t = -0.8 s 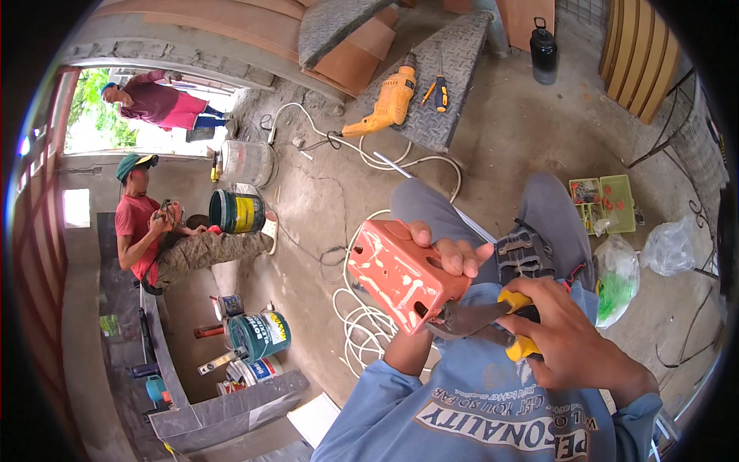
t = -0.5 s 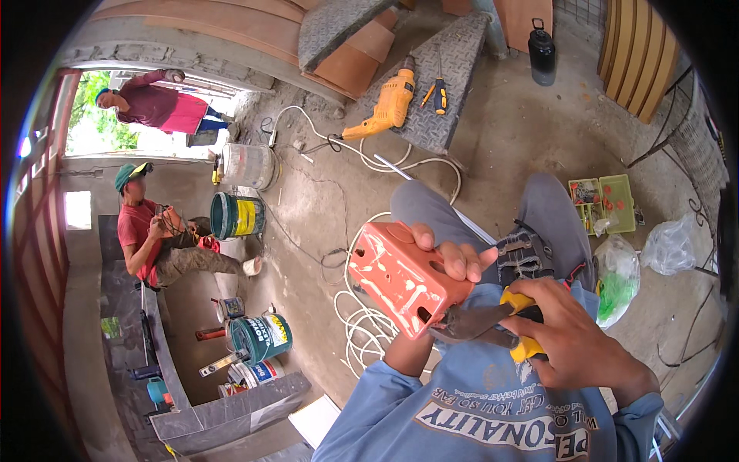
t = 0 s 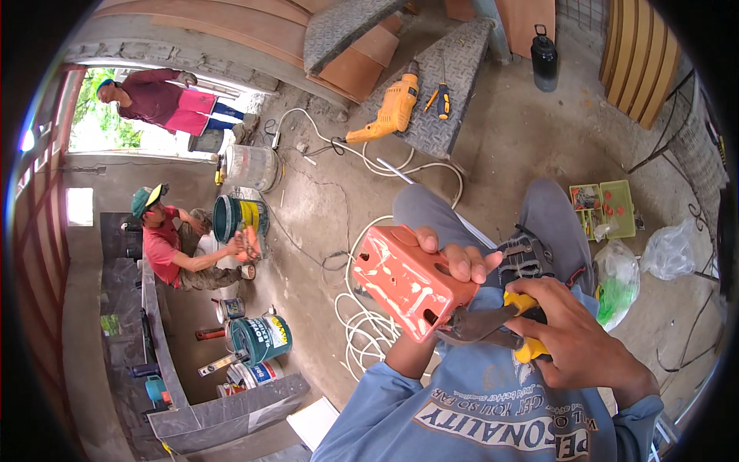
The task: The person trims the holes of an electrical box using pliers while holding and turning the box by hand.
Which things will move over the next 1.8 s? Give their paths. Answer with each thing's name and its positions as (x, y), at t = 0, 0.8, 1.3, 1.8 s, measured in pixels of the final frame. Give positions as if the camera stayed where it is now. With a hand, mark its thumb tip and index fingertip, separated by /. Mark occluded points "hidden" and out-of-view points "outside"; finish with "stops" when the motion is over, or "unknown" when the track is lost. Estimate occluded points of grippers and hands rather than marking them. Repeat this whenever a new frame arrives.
orange plastic electrical box: (413, 282) (435, 268) (444, 250) (443, 235)
yellow-handled pliers: (501, 326) (522, 305) (526, 287) (555, 227)
left hand: (415, 285)/(432, 246) (436, 314)/(454, 233) (456, 299)/(450, 223) (420, 256)/(455, 218)
right hand: (539, 353)/(511, 325) (539, 332)/(526, 309) (528, 315)/(524, 297) (527, 252)/(526, 228)

